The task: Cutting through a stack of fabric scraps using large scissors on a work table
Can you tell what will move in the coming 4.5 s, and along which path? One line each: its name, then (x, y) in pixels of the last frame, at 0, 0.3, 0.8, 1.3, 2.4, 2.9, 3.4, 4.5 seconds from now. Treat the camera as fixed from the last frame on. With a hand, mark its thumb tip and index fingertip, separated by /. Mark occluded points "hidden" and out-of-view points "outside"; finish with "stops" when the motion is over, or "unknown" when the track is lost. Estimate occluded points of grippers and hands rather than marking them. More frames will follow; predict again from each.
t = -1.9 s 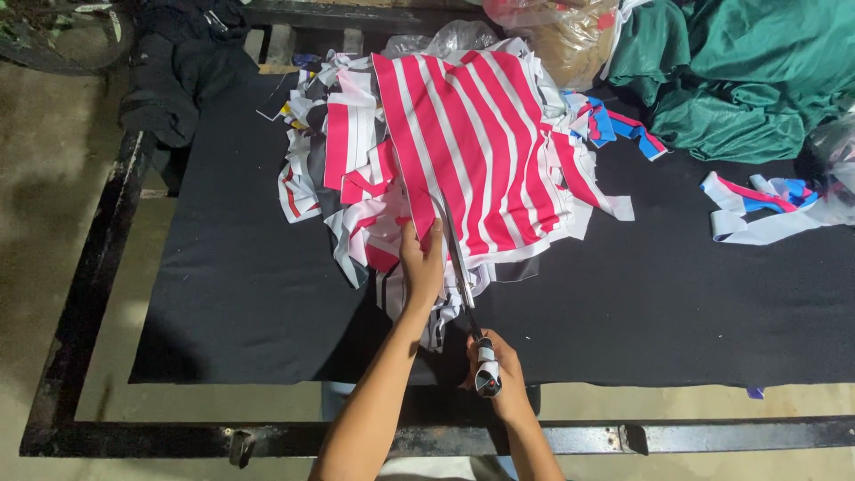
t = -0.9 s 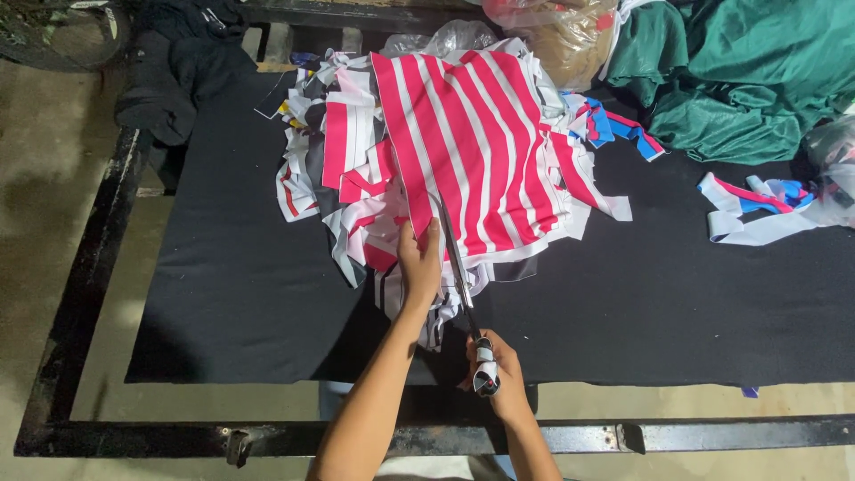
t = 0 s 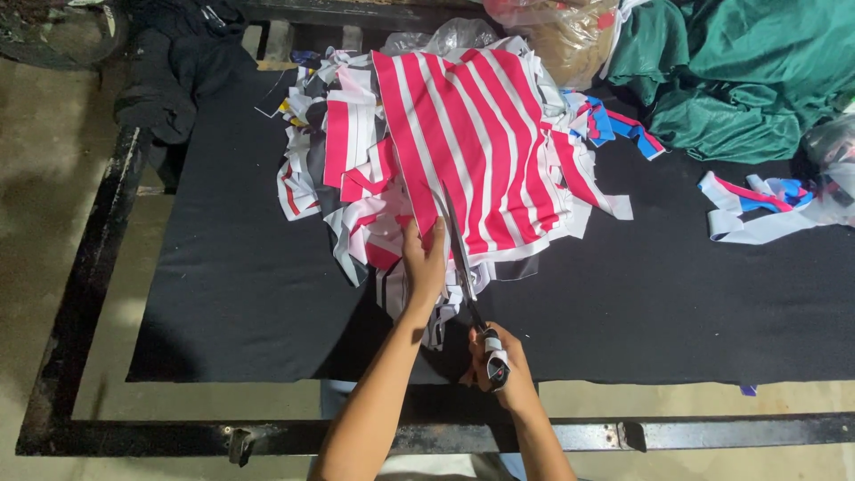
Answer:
large black-handled scissors: (469, 289) (468, 283) (466, 280) (466, 280) (472, 286) (615, 290) (655, 266) (662, 273)
pink and white striped fabric: (466, 148) (468, 149) (467, 148) (468, 148) (469, 147) (468, 149) (467, 152) (467, 170)
left hand: (439, 222)/(433, 220) (441, 220)/(428, 214) (439, 221)/(415, 214) (440, 221)/(422, 213) (438, 219)/(434, 221) (430, 220)/(423, 215) (425, 219)/(408, 211) (450, 231)/(444, 212)
right hand: (472, 348)/(477, 352) (471, 329)/(474, 340) (473, 330)/(475, 341) (471, 335)/(472, 341) (478, 338)/(476, 346) (609, 335)/(605, 334) (636, 295)/(645, 300) (553, 265)/(541, 257)

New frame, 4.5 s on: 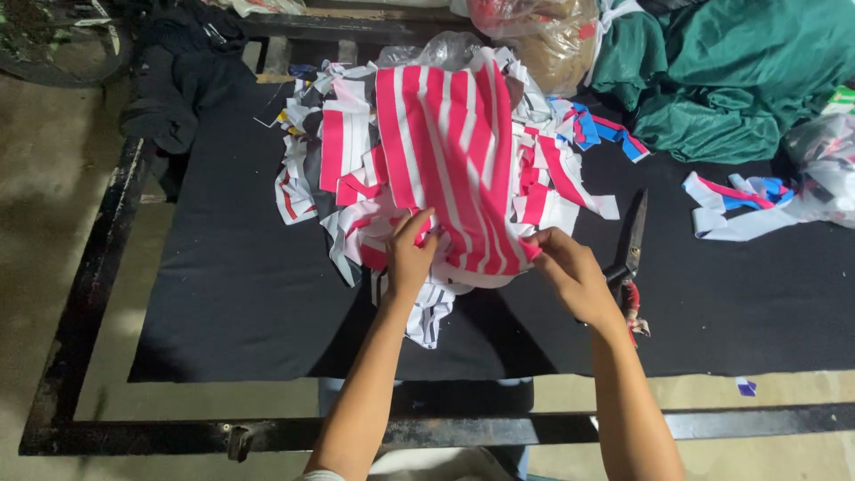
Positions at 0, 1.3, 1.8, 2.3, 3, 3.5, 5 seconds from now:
pink and white striped fabric: (452, 171) (500, 73) (464, 107) (464, 168) (492, 235) outside (456, 167)
left hand: (438, 231)/(432, 213) (430, 16)/outside (429, 164)/(438, 140) (427, 232)/(428, 208) (429, 283)/(424, 283) outside (443, 229)/(425, 229)
right hand: (533, 256)/(522, 250) outside (590, 163)/(586, 151) (568, 214)/(561, 206) (655, 281)/(632, 293) outside (557, 235)/(574, 229)

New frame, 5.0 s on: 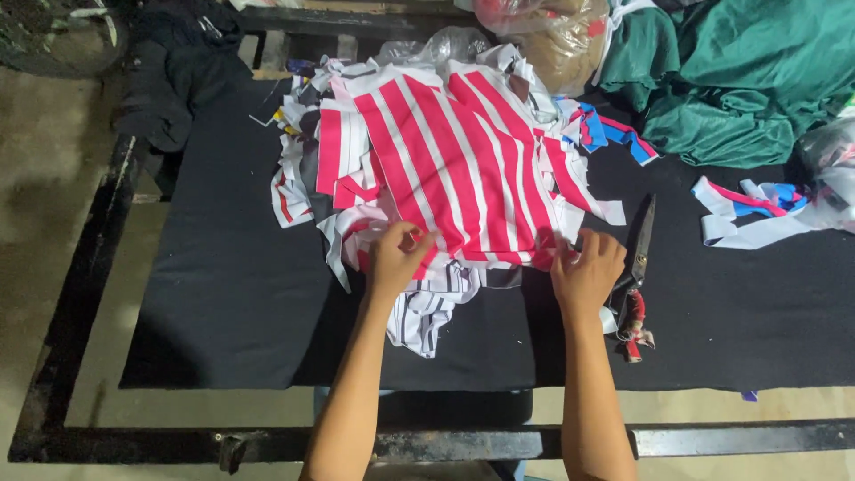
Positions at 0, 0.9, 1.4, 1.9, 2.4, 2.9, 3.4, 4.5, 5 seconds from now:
large black-handled scissors: (637, 274) (637, 274) (632, 275) (634, 285) (609, 316) (541, 358) (475, 363) (456, 346) (445, 305)
left hand: (443, 237)/(424, 236) (420, 222)/(422, 221) (434, 234)/(432, 241) (419, 226)/(424, 244) (422, 223)/(431, 241) (417, 225)/(410, 250) (414, 226)/(412, 253) (418, 228)/(422, 251) (411, 239)/(404, 228)
right hand: (561, 242)/(579, 236) (543, 250)/(546, 248) (601, 294)/(622, 287) (618, 316)/(623, 325) (618, 320)/(602, 327) (582, 416)/(533, 413) (505, 419)/(480, 419) (496, 413)/(466, 398) (456, 366)/(454, 367)

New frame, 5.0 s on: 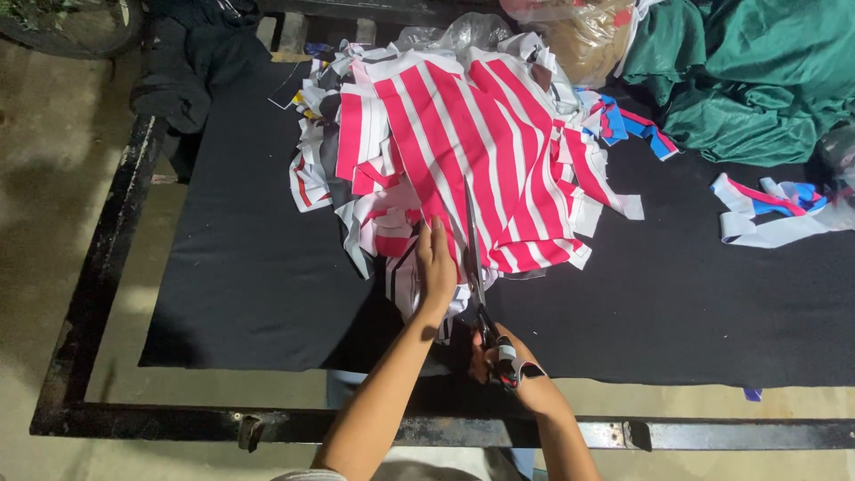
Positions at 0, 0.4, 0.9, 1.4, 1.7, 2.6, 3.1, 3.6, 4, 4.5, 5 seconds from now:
large black-handled scissors: (480, 286) (477, 282) (475, 283) (475, 285) (474, 285) (475, 285) (476, 285) (475, 286) (476, 286) (479, 285) (501, 324)
right hand: (479, 350)/(476, 351) (479, 342)/(478, 347) (513, 359)/(475, 352) (509, 358)/(482, 359) (497, 348)/(483, 359) (487, 339)/(487, 357) (486, 344)/(493, 356) (492, 342)/(492, 355) (489, 343)/(491, 354) (485, 338)/(513, 353) (522, 392)/(506, 382)

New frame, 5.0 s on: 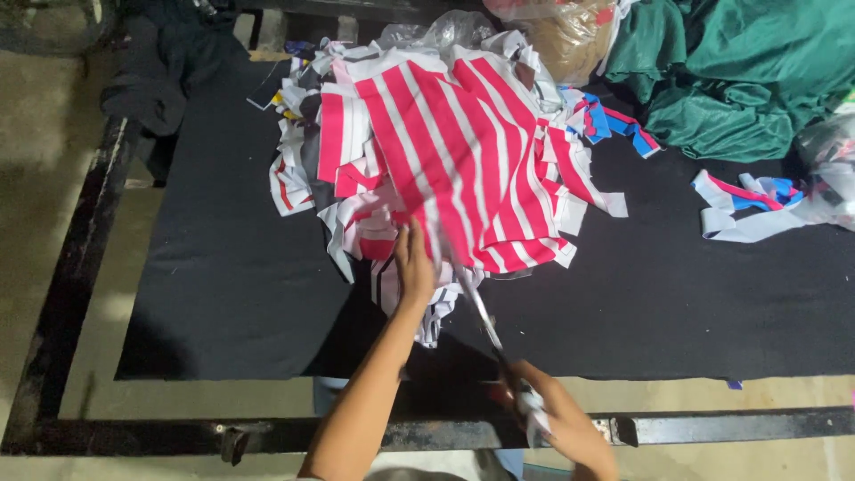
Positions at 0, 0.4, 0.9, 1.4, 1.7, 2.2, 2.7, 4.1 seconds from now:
large black-handled scissors: (489, 327) (624, 294) (638, 255) stops
pink and white striped fabric: (456, 159) (455, 159) (460, 160) (458, 155) (457, 160) (479, 231) outside (468, 151)
left hand: (413, 224)/(403, 223) (419, 215)/(415, 208) (421, 213)/(408, 207) (442, 219)/(406, 199) (458, 233)/(418, 198) (455, 291)/(460, 259) outside (443, 239)/(443, 217)
right hand: (511, 396)/(495, 385) (621, 354)/(614, 342) (616, 288)/(636, 281) (536, 267)/(537, 236) (538, 263)/(535, 242) (584, 303)/(574, 294) outside (548, 244)/(553, 226)

